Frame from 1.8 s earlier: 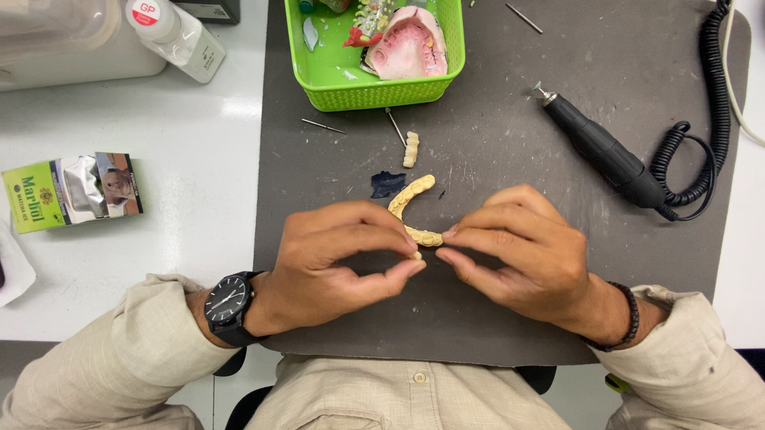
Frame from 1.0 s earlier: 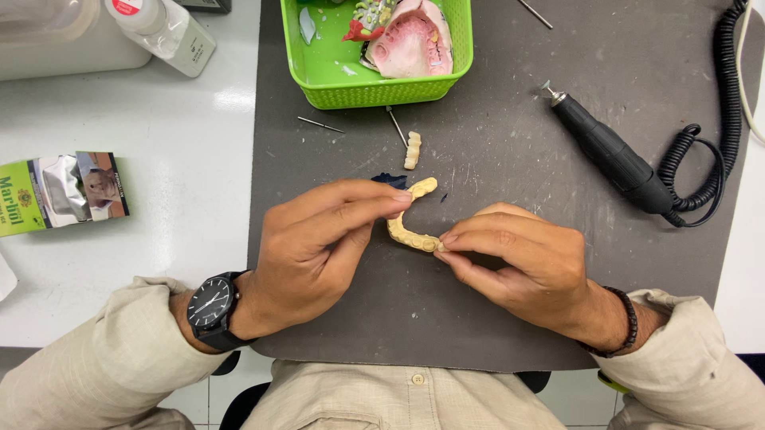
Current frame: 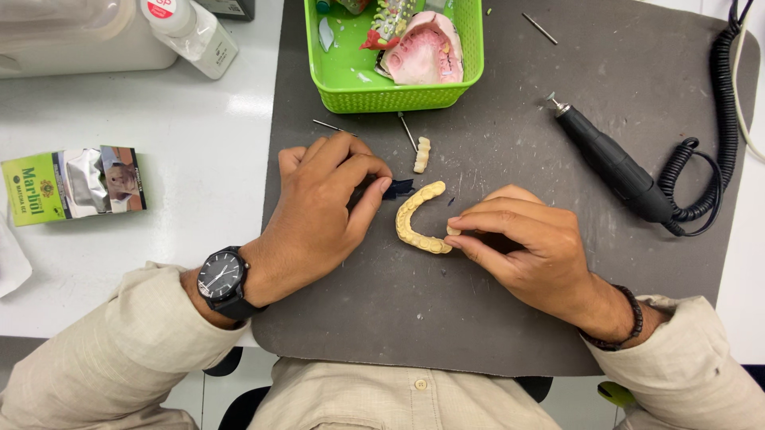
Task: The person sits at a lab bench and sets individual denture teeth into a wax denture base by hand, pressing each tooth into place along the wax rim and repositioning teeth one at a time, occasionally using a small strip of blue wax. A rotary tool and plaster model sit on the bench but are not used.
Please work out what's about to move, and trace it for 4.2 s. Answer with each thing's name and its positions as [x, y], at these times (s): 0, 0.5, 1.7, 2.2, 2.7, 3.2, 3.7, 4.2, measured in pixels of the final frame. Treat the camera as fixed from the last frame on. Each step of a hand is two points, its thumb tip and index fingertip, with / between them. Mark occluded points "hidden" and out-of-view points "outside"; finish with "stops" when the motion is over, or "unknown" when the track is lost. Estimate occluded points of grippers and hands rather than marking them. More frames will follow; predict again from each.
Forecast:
yellow horseshoe-shaped dental arch: [403, 221] [403, 221] [413, 213] [413, 212] [415, 211] [423, 237] [417, 220] [415, 215]
single ivory denture tooth: [453, 229] [449, 237] [480, 233] [465, 226] [466, 233] [480, 224] [457, 238] [436, 251]
left hand: [381, 188]/[383, 180] [388, 192]/[387, 177] [410, 271]/[420, 253] [410, 267]/[418, 250] [406, 270]/[420, 249] [414, 255]/[423, 230] [414, 265]/[425, 254] [415, 270]/[421, 253]
right hand: [452, 241]/[459, 220] [449, 250]/[454, 230] [465, 246]/[476, 227] [471, 235]/[468, 217] [467, 245]/[472, 224] [485, 228]/[484, 209] [491, 219]/[489, 201] [437, 265]/[442, 242]

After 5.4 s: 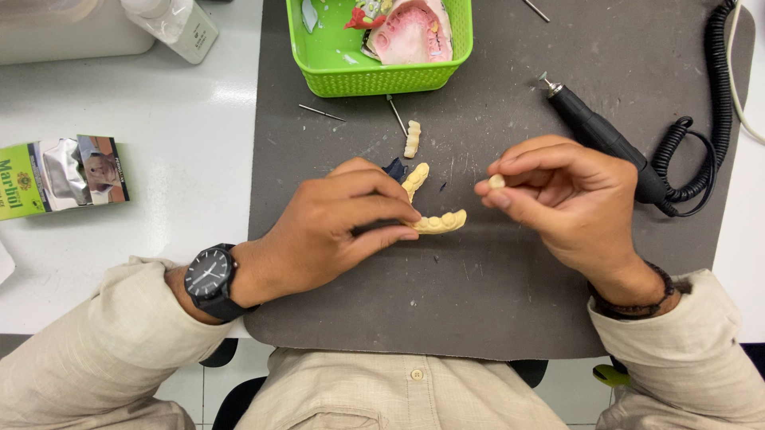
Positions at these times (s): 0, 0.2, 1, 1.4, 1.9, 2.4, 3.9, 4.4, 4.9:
yellow horseshoe-shaped dental arch: [417, 222] [409, 200] stops
single ivory denture tooth: [496, 182] [442, 226] [426, 231] stops
left hand: [412, 242]/[416, 217] [412, 250]/[416, 233] [409, 251]/[412, 234] [406, 252]/[409, 236] [409, 248]/[413, 232] stops
right hand: [500, 190]/[505, 165] [450, 231]/[447, 211] [436, 241]/[432, 220] [436, 247]/[434, 220] [433, 240]/[434, 221] [431, 241]/[433, 224] [433, 246]/[433, 228] [431, 249]/[432, 227] [434, 240]/[441, 226]

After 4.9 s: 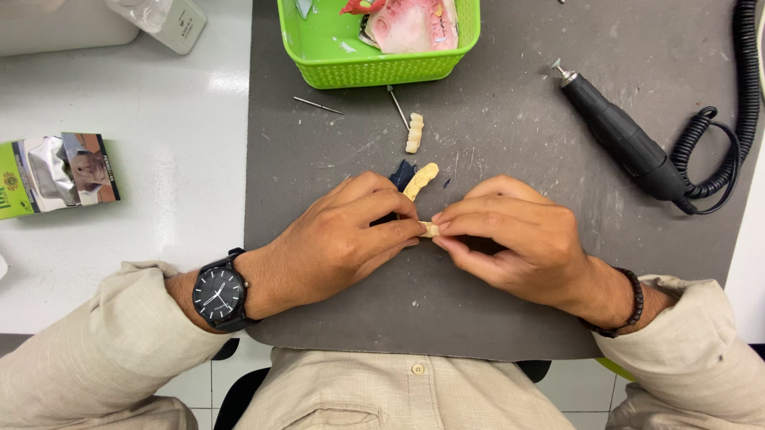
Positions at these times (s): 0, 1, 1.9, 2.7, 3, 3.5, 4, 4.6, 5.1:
yellow horseshoe-shaped dental arch: [411, 196] [413, 213] stops
single ivory denture tooth: [432, 228] [466, 181] [459, 222] [439, 237] [461, 205] [469, 190] [469, 190] [464, 214] [438, 235]
small dark blue wax strip: [402, 173] [402, 180] [402, 185] [400, 186] [401, 187] [438, 228] [435, 229] [395, 182] [391, 178]
left hand: [410, 252]/[418, 233] [389, 197]/[389, 178] [388, 198]/[388, 179] [387, 196]/[388, 176] [387, 187]/[387, 180] [412, 230]/[419, 217] [413, 240]/[417, 213] [381, 196]/[384, 167] [375, 191]/[383, 158]
right hand: [438, 237]/[444, 224] [450, 248]/[453, 227] [460, 230]/[463, 213] [445, 253]/[443, 233] [464, 210]/[466, 194] [445, 245]/[457, 211] [456, 234]/[461, 209] [467, 218]/[472, 198] [442, 245]/[444, 223]

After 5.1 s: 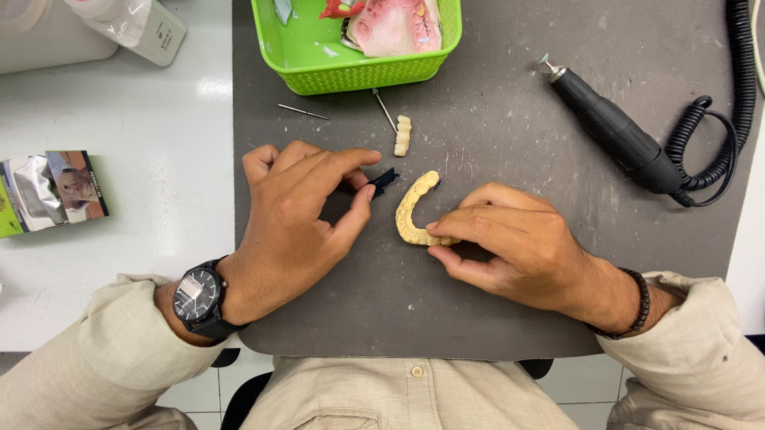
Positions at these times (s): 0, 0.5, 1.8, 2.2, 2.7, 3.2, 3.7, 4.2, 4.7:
left hand: [367, 194]/[374, 162] [368, 193]/[369, 148] [371, 188]/[370, 163] [371, 186]/[380, 167] [398, 263]/[419, 245] [407, 262]/[422, 240] [406, 264]/[424, 241] [404, 263]/[421, 239] [405, 265]/[422, 246]

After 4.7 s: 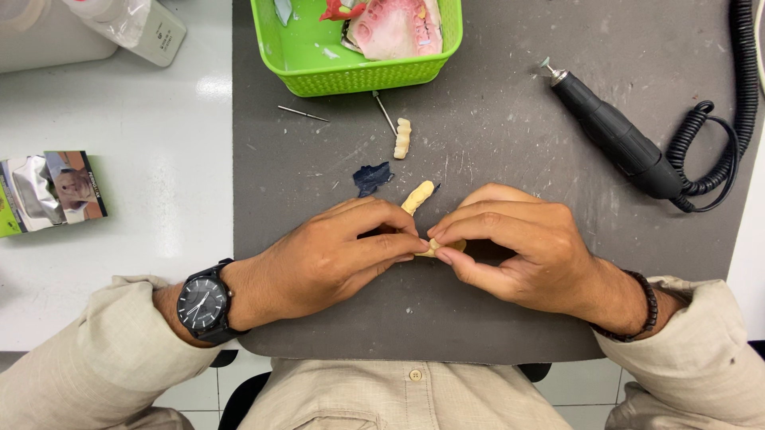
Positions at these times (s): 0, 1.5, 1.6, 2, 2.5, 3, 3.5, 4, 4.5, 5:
yellow horseshoe-shaped dental arch: [410, 210] [400, 220] [400, 220] [400, 220] [403, 213] [404, 207] [410, 236] [405, 224] [402, 211] [401, 203]
single ivory denture tooth: [434, 245] [460, 185] [460, 185] [460, 185] [460, 185] [460, 185] [460, 185] [462, 186] [461, 208] [443, 236]
left hand: [404, 268]/[421, 249] [385, 213]/[369, 205] [373, 199]/[360, 194] [363, 180]/[374, 161] [402, 263]/[426, 245] [401, 258]/[417, 238] [402, 258]/[415, 230] [403, 245]/[415, 213] [404, 254]/[416, 237] [400, 256]/[414, 239]
right hand: [441, 255]/[442, 236] [475, 197]/[475, 162] [472, 193]/[469, 158] [472, 192]/[465, 168] [462, 197]/[462, 176] [472, 226]/[461, 207] [470, 221]/[471, 196] [467, 196]/[462, 171] [468, 209]/[467, 190] [449, 238]/[449, 223]

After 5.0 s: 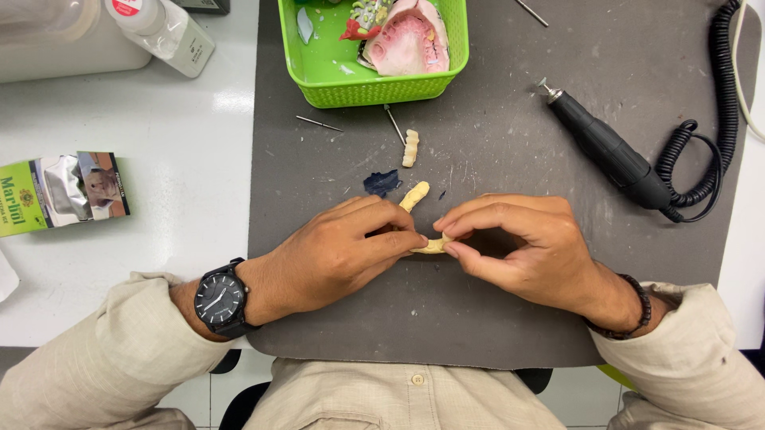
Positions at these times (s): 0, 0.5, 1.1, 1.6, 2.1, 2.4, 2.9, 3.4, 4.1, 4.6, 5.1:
yellow horseshoe-shaped dental arch: [408, 209] [408, 211] [408, 212] [411, 217] [417, 245] [411, 225] [408, 218] stops
single ivory denture tooth: [447, 240] [432, 245] [440, 246] [453, 233] [466, 221] [461, 228] [439, 251] [440, 254] [434, 250] stops
left hand: [405, 261]/[419, 244] [409, 264]/[420, 245] [406, 260]/[416, 246] [411, 271]/[418, 248] [414, 278]/[421, 252] [413, 272]/[419, 251] [411, 272]/[421, 254] [412, 273]/[422, 255] [410, 275]/[420, 252] [406, 266]/[419, 251] [410, 267]/[417, 252]
right hand: [452, 245]/[452, 230] [439, 258]/[440, 244] [440, 260]/[446, 237] [480, 227]/[484, 216] [475, 226]/[476, 214] [472, 235]/[476, 221] [447, 265]/[448, 239] [446, 267]/[446, 238] [446, 274]/[443, 247] [439, 266]/[440, 250] [439, 261]/[442, 245]

